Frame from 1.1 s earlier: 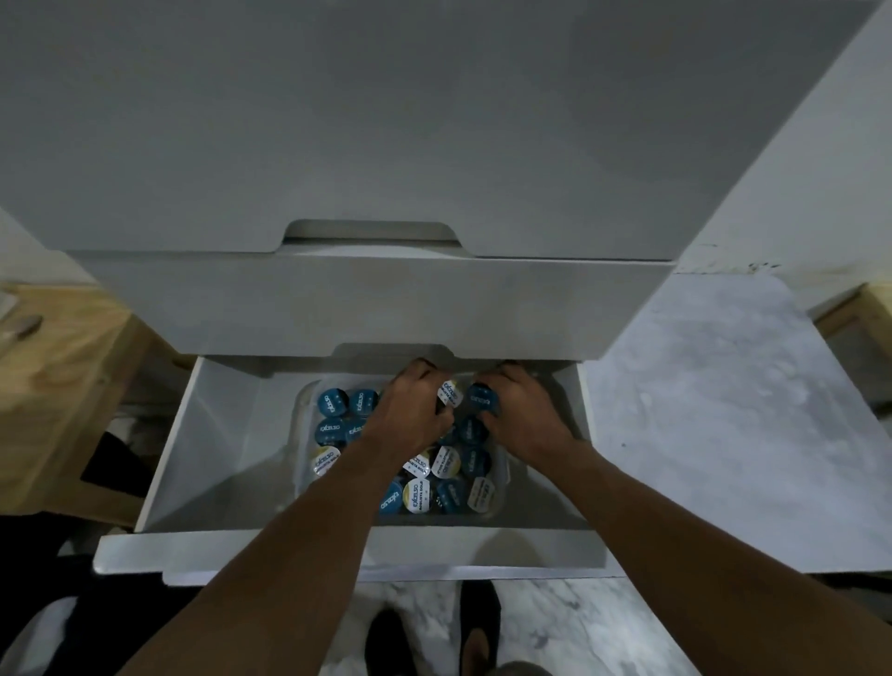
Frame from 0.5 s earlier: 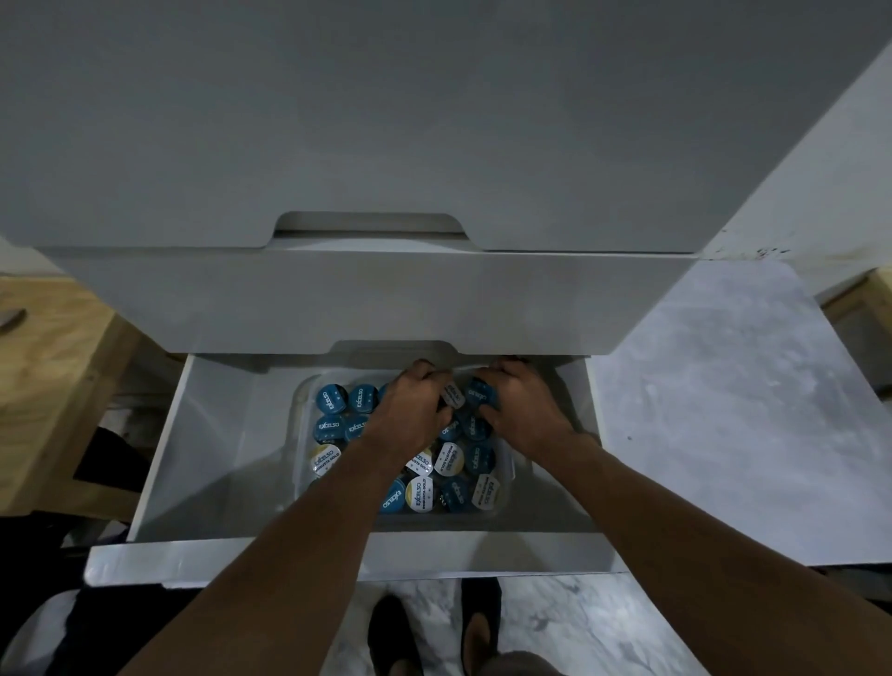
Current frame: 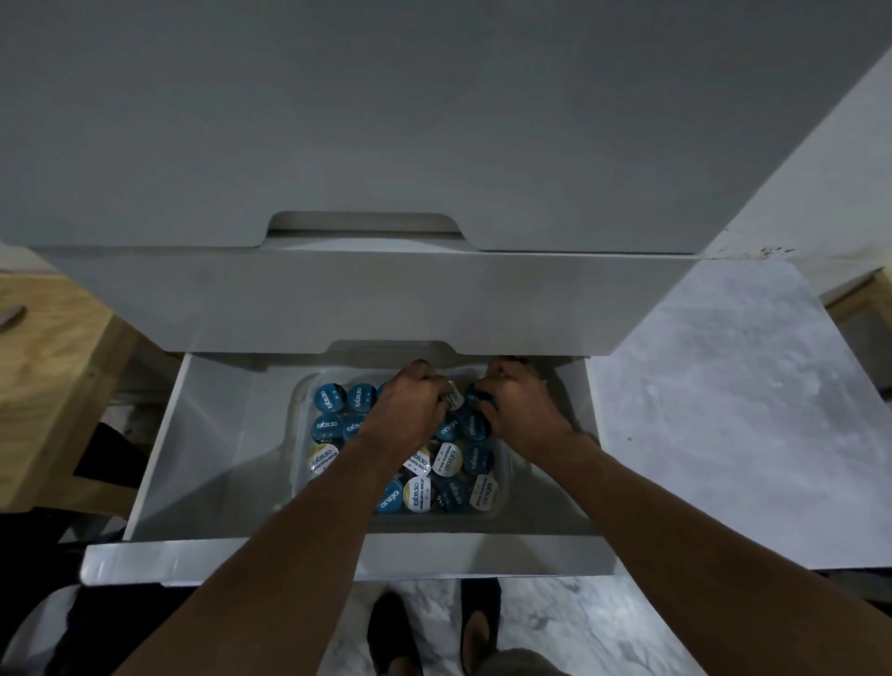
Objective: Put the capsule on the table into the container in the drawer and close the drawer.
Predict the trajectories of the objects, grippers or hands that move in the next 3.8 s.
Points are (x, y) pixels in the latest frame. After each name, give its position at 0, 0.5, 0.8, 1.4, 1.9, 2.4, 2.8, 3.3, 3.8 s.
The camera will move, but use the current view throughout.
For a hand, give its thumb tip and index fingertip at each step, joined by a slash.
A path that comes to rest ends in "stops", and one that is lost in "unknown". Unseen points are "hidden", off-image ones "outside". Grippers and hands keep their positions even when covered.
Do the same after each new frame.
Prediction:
white drawer: (362, 527) (362, 527) (362, 527) (376, 536) (381, 535) (391, 444) (392, 394) stops
left hand: (445, 398)/(448, 386) (444, 395)/(446, 376) (420, 427)/(420, 409) (318, 618)/(325, 588) (301, 581)/(302, 555) (323, 470)/(318, 447) (326, 386)/(328, 374) (337, 370)/(310, 336) (350, 373)/(273, 301)
right hand: (482, 400)/(479, 388) (489, 397)/(482, 377) (484, 428)/(482, 410) (458, 610)/(460, 568) (462, 569)/(464, 554) (469, 454)/(476, 444) (467, 382)/(467, 388) (466, 371)/(465, 353) (454, 381)/(474, 311)

